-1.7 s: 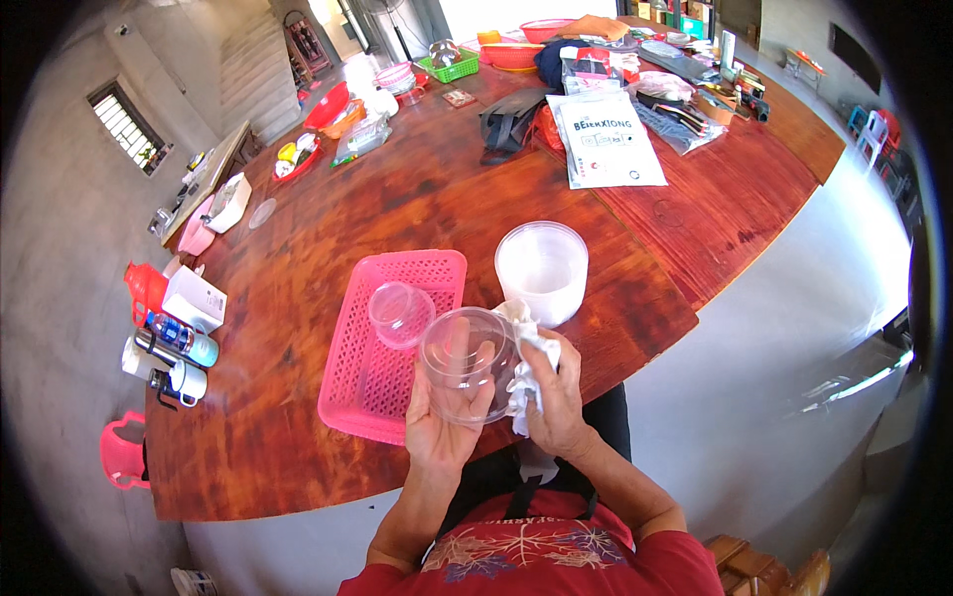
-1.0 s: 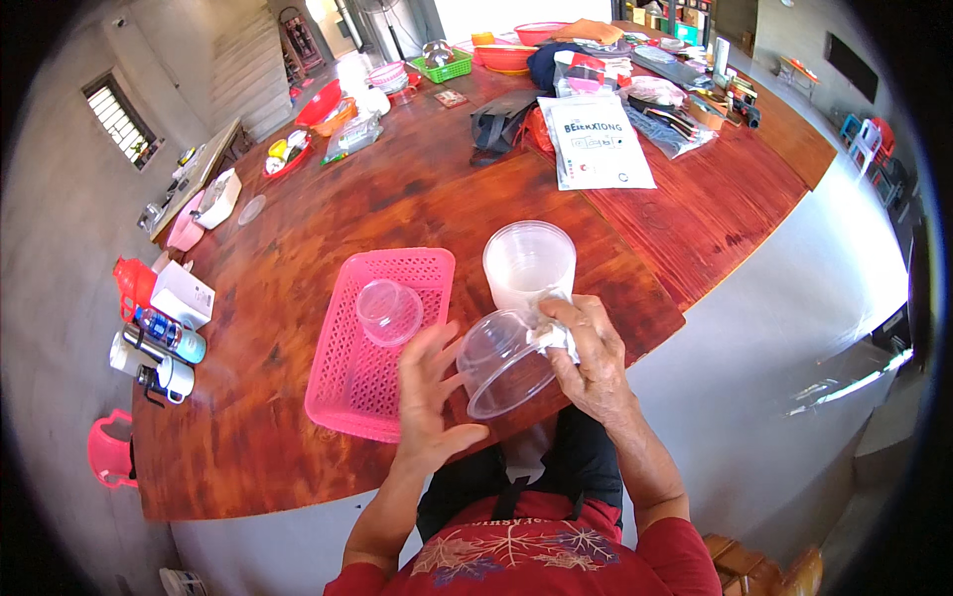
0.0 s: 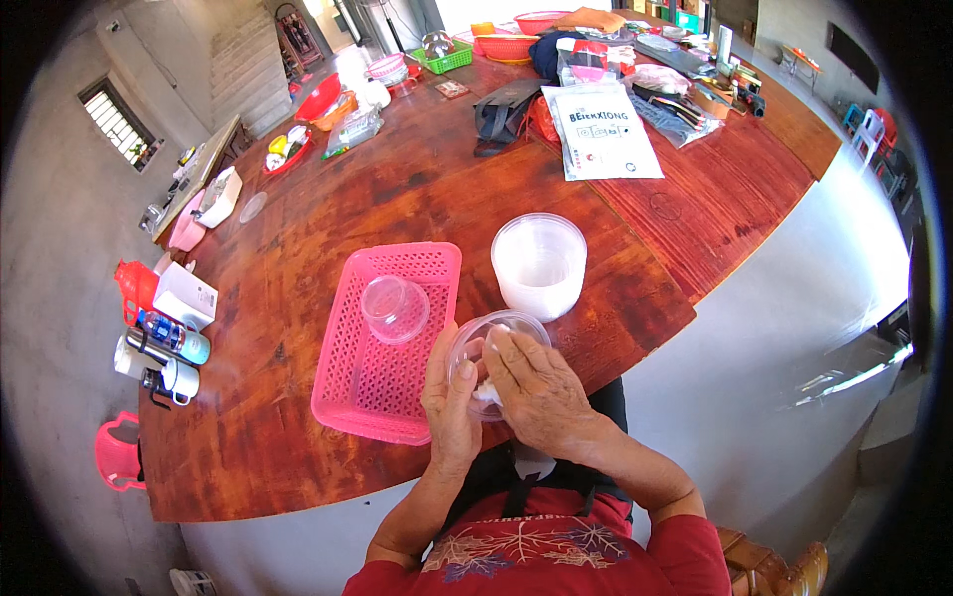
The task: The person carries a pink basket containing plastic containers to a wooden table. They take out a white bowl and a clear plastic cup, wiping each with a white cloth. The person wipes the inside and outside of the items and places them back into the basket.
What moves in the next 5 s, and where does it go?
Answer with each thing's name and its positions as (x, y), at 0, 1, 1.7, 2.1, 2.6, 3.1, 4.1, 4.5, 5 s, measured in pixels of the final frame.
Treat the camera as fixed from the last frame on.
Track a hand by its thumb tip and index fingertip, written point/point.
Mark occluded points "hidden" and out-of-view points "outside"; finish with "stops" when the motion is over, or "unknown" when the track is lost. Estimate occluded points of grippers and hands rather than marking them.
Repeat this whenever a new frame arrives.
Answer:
clear plastic bowl: (496, 362) (507, 374) (493, 373) (497, 358) (484, 381) (485, 378) (487, 380) (483, 377) (491, 371)
white cloth: (488, 384) (485, 398) (481, 408) (499, 394) (484, 419) (483, 369) (485, 361) (456, 403) (464, 400)
left hand: (460, 361)/(450, 327) (453, 381)/(456, 338) (452, 375)/(449, 334) (436, 363)/(440, 321) (418, 376)/(460, 332) (424, 356)/(480, 340) stops
right hand: (504, 393)/(492, 353) (496, 422)/(470, 403) (500, 424)/(480, 402) (504, 413)/(492, 389) (500, 425)/(470, 398) (496, 394)/(483, 354) (505, 383)/(505, 347) (475, 424)/(451, 406) (481, 407)/(454, 382)

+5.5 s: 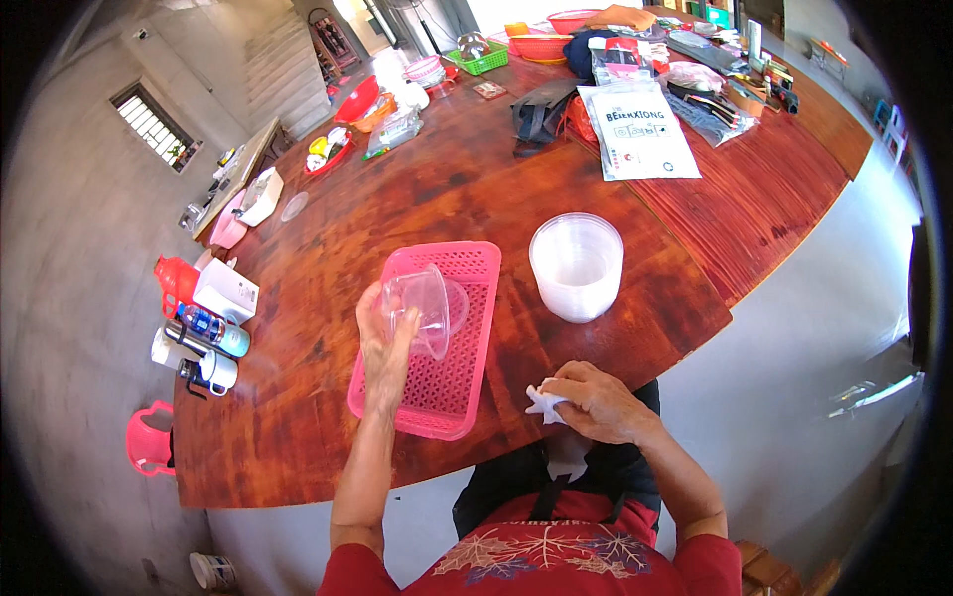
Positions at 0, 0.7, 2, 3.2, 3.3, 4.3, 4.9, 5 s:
clear plastic bowl: (576, 258) (576, 258) (571, 236) (547, 363) (545, 364) (542, 352) (540, 368) (560, 386)
white cloth: (546, 402) (553, 375) (544, 373) (538, 322) (531, 329) (530, 374) (530, 374) (550, 345)
left hand: (412, 309)/(381, 283) (462, 323)/(420, 281) (578, 276)/(573, 269) (562, 392)/(561, 375) (561, 391)/(558, 371) (546, 400)/(541, 359) (548, 421)/(548, 401) (556, 435)/(561, 421)
right hand: (558, 407)/(545, 396) (564, 381)/(562, 361) (556, 383)/(556, 362) (545, 329)/(538, 306) (541, 340)/(534, 316) (549, 392)/(534, 350) (550, 387)/(527, 358) (569, 354)/(549, 323)

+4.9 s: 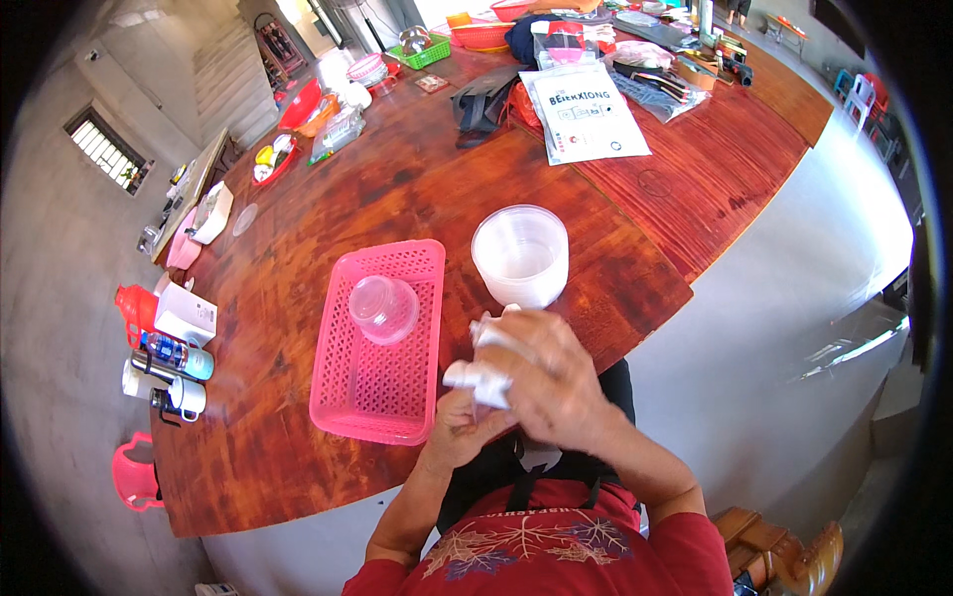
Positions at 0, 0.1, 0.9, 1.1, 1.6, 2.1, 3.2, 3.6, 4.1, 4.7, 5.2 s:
clear plastic bowl: (494, 365) (517, 382) (502, 356) (509, 400) (483, 381) (455, 359) (484, 392) (478, 351) (528, 397) (490, 356) (493, 388)
white cloth: (482, 374) (502, 342) (459, 422) (489, 369) (466, 416) (502, 377) (492, 349) (500, 391) (529, 331) (525, 378) (509, 384)
left hand: (511, 417)/(508, 397) (520, 431)/(523, 417) (517, 427)/(502, 373) (524, 440)/(518, 425) (518, 447)/(507, 390) (457, 409)/(443, 339) (509, 418)/(487, 403) (473, 378)/(468, 340) (511, 442)/(513, 417) (464, 383)/(462, 329) (441, 389)/(476, 340)
right hand: (505, 385)/(477, 358) (523, 349)/(498, 318) (477, 433)/(460, 409) (504, 368)/(492, 333) (485, 419)/(464, 394) (511, 392)/(506, 343) (506, 359)/(494, 331) (498, 397)/(501, 368) (544, 334)/(527, 310) (539, 385)/(545, 359) (524, 385)/(509, 361)

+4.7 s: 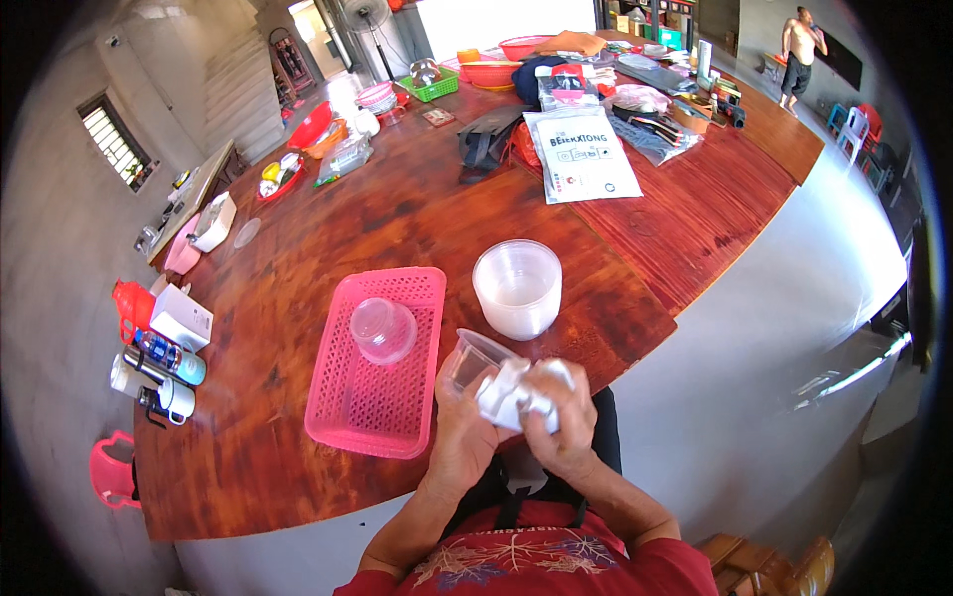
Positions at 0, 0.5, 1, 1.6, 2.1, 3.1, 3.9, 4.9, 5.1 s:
clear plastic bowl: (485, 375) (487, 406) (487, 415) (485, 416) (488, 418) (479, 397) (482, 418) (477, 396) (478, 404)
white cloth: (518, 395) (503, 400) (478, 444) (470, 435) (470, 413) (458, 420) (484, 378) (505, 414) (493, 446)
left hand: (462, 398)/(460, 351) (439, 404)/(472, 362) (451, 407)/(476, 368) (453, 403)/(480, 368) (451, 397)/(484, 367) (432, 376)/(479, 364) (433, 380)/(475, 362) (462, 392)/(455, 353) (454, 403)/(456, 356)
right hand: (531, 403)/(537, 377) (517, 402)/(505, 378) (505, 456)/(484, 439) (484, 454)/(470, 417) (489, 439)/(492, 421) (464, 437)/(445, 414) (489, 401)/(484, 369) (509, 428)/(498, 392) (488, 470)/(477, 435)

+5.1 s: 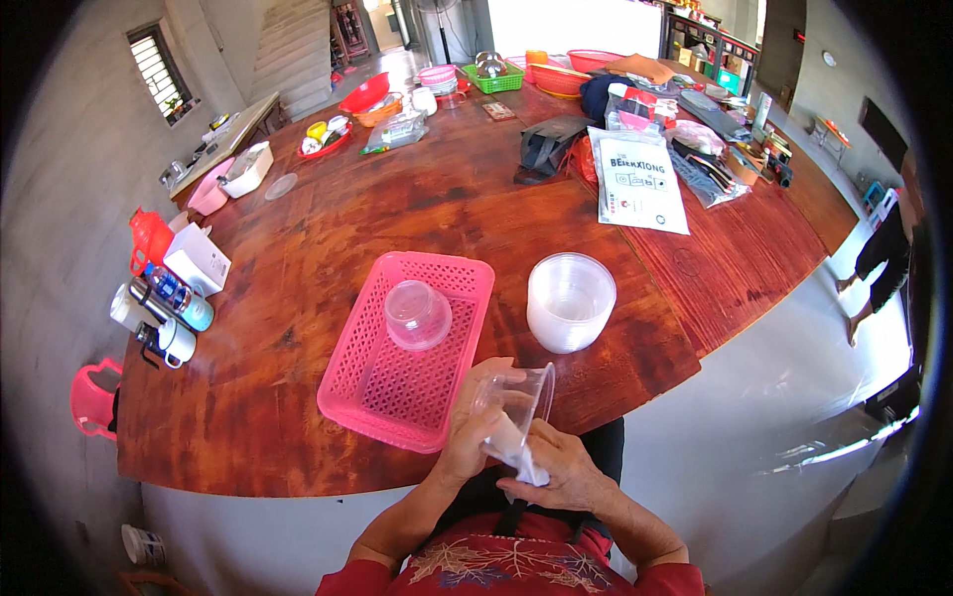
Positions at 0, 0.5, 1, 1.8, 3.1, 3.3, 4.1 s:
clear plastic bowl: (514, 410) (514, 387) (516, 402) (535, 407) (533, 441) (542, 435) (516, 408)
white cloth: (520, 454) (515, 420) (541, 394) (528, 419) (549, 414) (556, 398) (514, 406)
left hand: (492, 406)/(498, 357) (506, 433)/(470, 347) (498, 405)/(487, 359) (500, 413)/(499, 365) (555, 458)/(550, 386) (554, 454)/(539, 380) (517, 419)/(493, 367)
right hand: (509, 477)/(508, 441) (515, 445)/(521, 420) (544, 424)/(547, 395) (520, 427)/(519, 395) (571, 420)/(563, 401) (569, 403)/(565, 382) (537, 443)/(521, 416)

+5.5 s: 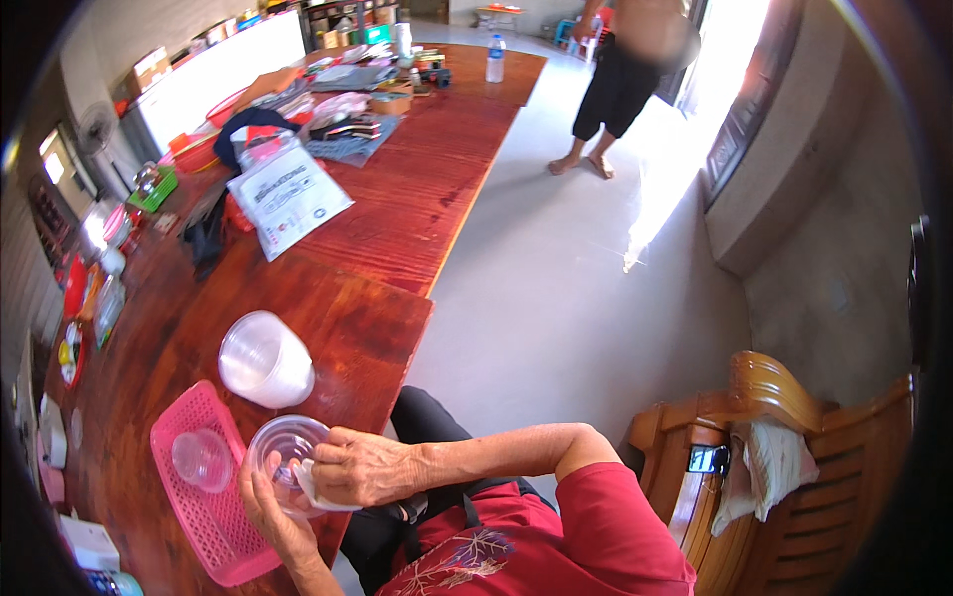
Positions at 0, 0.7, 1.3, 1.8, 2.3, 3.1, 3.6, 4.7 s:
clear plastic bowl: (292, 465) (309, 450) (324, 450) (296, 442) (283, 460) (304, 467) (259, 456) (281, 480)
white cloth: (311, 480) (321, 394) (309, 408) (301, 473) (316, 434) (338, 425) (357, 481) (359, 479)
left hand: (253, 477)/(252, 452) (332, 486)/(323, 475) (339, 488)/(341, 480) (304, 486)/(292, 461) (277, 483)/(286, 475) (311, 501)/(318, 494) (282, 491)/(280, 473) (295, 487)/(238, 461)
right hand: (344, 499)/(333, 487) (345, 427)/(318, 401) (318, 423)/(303, 409) (320, 482)/(301, 466) (333, 449)/(315, 429) (342, 422)/(328, 415) (351, 470)/(338, 470) (349, 488)/(335, 472)

